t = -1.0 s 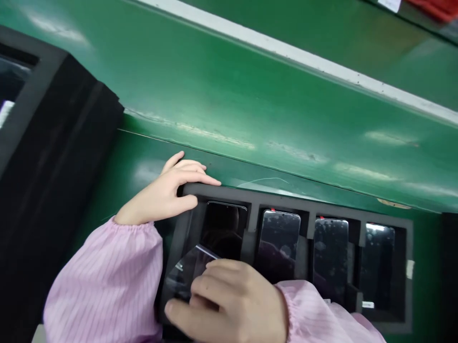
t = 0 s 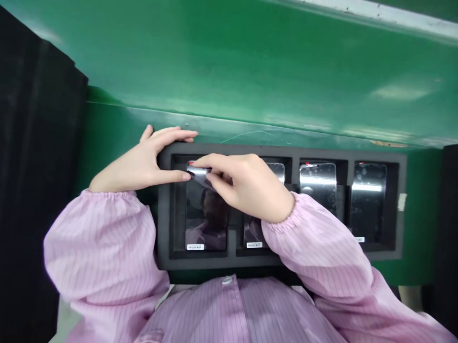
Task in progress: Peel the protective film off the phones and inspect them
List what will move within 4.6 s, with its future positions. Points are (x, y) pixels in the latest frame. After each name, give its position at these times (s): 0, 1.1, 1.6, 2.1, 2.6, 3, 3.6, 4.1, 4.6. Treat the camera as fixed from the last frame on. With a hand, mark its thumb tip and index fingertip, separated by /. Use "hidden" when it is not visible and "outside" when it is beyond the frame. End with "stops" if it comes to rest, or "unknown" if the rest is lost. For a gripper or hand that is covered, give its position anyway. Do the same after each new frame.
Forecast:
clear protective film with red tab: (205, 210) hidden (198, 192) (193, 210) (190, 204) (205, 206) stops
clear protective film with red tab: (258, 227) (258, 227) (258, 227) (258, 227) (258, 227) (258, 227) (258, 227) (258, 227) (265, 208)

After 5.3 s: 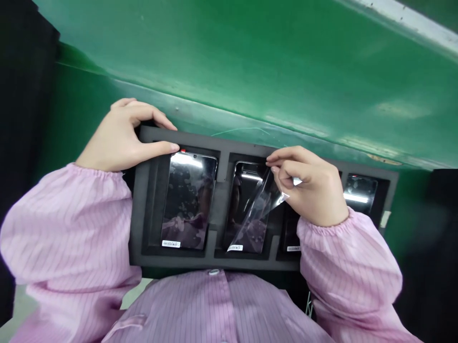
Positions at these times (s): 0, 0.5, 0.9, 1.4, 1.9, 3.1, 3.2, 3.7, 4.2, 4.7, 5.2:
clear protective film with red tab: (259, 210) (255, 216) (256, 215) (253, 214) (245, 207) (231, 217) (234, 210) (237, 194) (253, 214) stops
left hand: (180, 142)/(173, 134) (180, 141)/(173, 130) (211, 222)/(225, 183) (216, 226)/(241, 205) (231, 175)/(234, 160) (229, 194)/(251, 134) (228, 193)/(251, 134) (226, 192)/(253, 137) (230, 197)/(255, 142) (232, 186)/(250, 141) (234, 183)/(250, 142)
right hand: (283, 173)/(293, 193) (285, 180)/(272, 192) (286, 179)/(281, 194) (282, 177)/(278, 190) (272, 186)/(257, 179) (247, 198)/(232, 186) (237, 220)/(224, 190) (225, 269)/(214, 222) (305, 227)/(295, 200) (299, 192)/(313, 176) (307, 189)/(314, 172)

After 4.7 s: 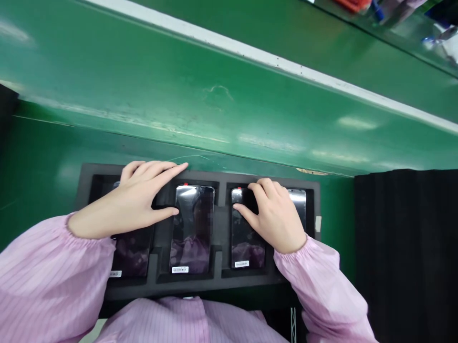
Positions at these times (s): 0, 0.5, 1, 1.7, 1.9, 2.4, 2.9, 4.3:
left hand: (177, 204)/(187, 165) (177, 202)/(187, 166) (180, 197)/(184, 167) (181, 195)/(185, 165) (181, 193)/(186, 164) (232, 245)/(252, 201) (236, 217)/(245, 179) (235, 216)/(238, 174)
right hand: (237, 204)/(248, 189) (239, 201)/(245, 186) (255, 196)/(251, 199) (270, 201)/(264, 204) (271, 202)/(265, 206) (274, 203)/(272, 211) (264, 205)/(256, 197) (297, 203)/(291, 194)

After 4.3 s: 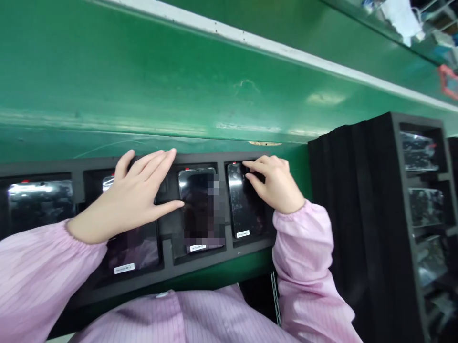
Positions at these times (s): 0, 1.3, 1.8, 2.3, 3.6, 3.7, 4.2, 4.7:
dark smartphone with gold camera rings: (43, 210) (43, 210) (43, 210) (43, 210) (43, 210) (43, 210) (64, 214) (21, 233)
dark smartphone with blue camera rings: (130, 233) (130, 233) (130, 233) (130, 233) (131, 221) (131, 227) (134, 221) (134, 221)
clear protective film with red tab: (245, 200) (253, 204) (250, 207) (249, 209) hidden hidden hidden hidden
right hand: (249, 174)/(243, 166) (266, 176)/(266, 180) (244, 179)/(238, 168) (250, 171)/(251, 163) (270, 206)/(265, 189) (263, 207)/(263, 189) (193, 214)/(220, 176) (207, 204)/(213, 175)

